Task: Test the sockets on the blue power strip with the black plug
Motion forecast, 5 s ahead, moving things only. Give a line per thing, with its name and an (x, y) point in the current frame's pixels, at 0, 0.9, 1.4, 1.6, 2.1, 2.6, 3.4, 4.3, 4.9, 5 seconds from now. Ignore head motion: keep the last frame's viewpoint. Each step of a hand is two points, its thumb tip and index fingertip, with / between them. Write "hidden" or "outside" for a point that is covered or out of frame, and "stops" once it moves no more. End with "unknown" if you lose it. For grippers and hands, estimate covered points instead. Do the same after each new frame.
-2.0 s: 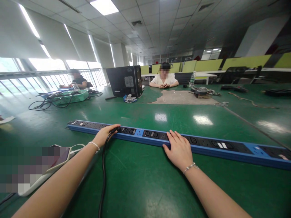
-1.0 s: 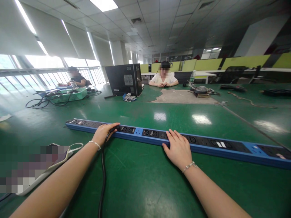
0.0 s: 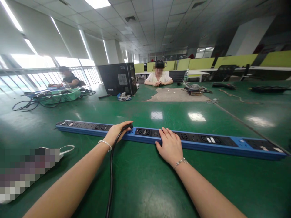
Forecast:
black plug with cord: (129, 126) (130, 132) (130, 130) (131, 131) (131, 133) (131, 133) (131, 132) (162, 128) (160, 130) (159, 130)
left hand: (130, 128)/(132, 122) (131, 133)/(134, 128) (133, 136)/(131, 123) (133, 136)/(131, 126) (127, 133)/(132, 127) (128, 133)/(131, 127) (130, 135)/(131, 127) (136, 137)/(131, 126) stops
right hand: (158, 141)/(159, 130) (158, 141)/(159, 130) (158, 141)/(159, 130) (154, 141)/(154, 130) (127, 134)/(127, 127) (131, 133)/(127, 126) (132, 132)/(128, 127) (155, 128)/(155, 123) (156, 131)/(155, 125) (156, 131)/(154, 125)

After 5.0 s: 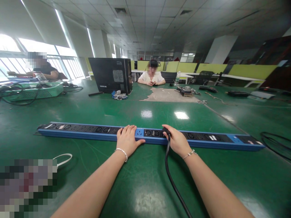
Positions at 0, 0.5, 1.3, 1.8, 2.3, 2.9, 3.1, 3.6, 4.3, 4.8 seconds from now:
black plug with cord: (166, 131) (164, 132) (165, 134) (166, 134) (166, 133) (205, 132) (205, 132) (203, 132) (202, 132) (201, 135)
right hand: (165, 132)/(162, 126) (165, 133)/(161, 127) (164, 136)/(162, 129) (164, 135)/(164, 129) (164, 134)/(164, 129) (205, 132)/(201, 130) (204, 133)/(200, 129) (201, 134)/(198, 129) (201, 134)/(197, 129) (200, 137)/(196, 131)

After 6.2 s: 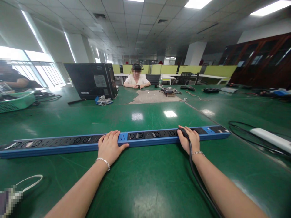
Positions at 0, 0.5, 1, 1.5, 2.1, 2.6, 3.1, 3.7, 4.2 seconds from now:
black plug with cord: (183, 131) (211, 127) (206, 127) (205, 127) (206, 129) (217, 124) (214, 128) stops
right hand: (180, 131)/(178, 127) (210, 125)/(208, 124) (205, 127)/(204, 126) (204, 128)/(204, 127) (202, 130)/(202, 127) (217, 126)/(215, 124) (213, 128)/(212, 126) (210, 129)/(209, 127) (210, 129)/(210, 127)

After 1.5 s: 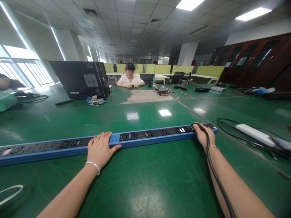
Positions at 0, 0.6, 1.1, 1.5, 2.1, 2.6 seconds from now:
black plug with cord: (196, 125) (196, 127) (206, 121) (203, 125) stops
right hand: (195, 125)/(195, 124) (193, 128)/(193, 125) (205, 124)/(204, 122) (202, 125)/(202, 124) (200, 126)/(199, 124) (200, 127)/(200, 124)

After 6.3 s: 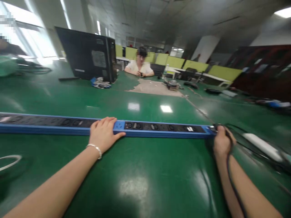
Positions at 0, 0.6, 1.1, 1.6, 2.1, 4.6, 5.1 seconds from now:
black plug with cord: (216, 127) (207, 128) (205, 128) (206, 128) (184, 125) (182, 126) (180, 125)
left hand: (124, 132)/(117, 120) (123, 131)/(116, 120) (124, 131)/(117, 120) (124, 132)/(117, 120) (124, 132)/(117, 120) (186, 172)/(182, 174) (144, 130)/(145, 125)
right hand: (220, 126)/(217, 125) (207, 127)/(205, 126) (204, 129)/(203, 126) (205, 129)/(203, 127) (187, 125)/(185, 121) (182, 127)/(181, 125) (181, 125)/(180, 120)

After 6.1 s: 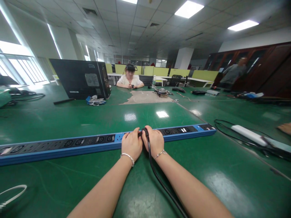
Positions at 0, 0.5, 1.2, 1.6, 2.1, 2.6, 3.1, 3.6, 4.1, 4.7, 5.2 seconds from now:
black plug with cord: (144, 131) (148, 130) (147, 130) (147, 130) (146, 130) (145, 131) (146, 131) (147, 131) (143, 133) (147, 136) (147, 137)
left hand: (139, 137)/(139, 129) (138, 137)/(139, 129) (139, 136)/(140, 129) (139, 137)/(139, 129) (139, 136)/(139, 129) (140, 136)/(140, 129) (140, 137)/(139, 128) (139, 137)/(139, 128) (140, 137)/(139, 128) (144, 138)/(147, 130) (146, 135)/(148, 130)
right hand: (144, 131)/(145, 128) (148, 129)/(147, 128) (147, 130)/(147, 128) (146, 130)/(146, 128) (145, 130)/(146, 129) (144, 130)/(146, 129) (145, 131)/(146, 129) (146, 132)/(147, 128) (144, 134)/(145, 130) (147, 140)/(145, 129) (146, 141)/(146, 129)

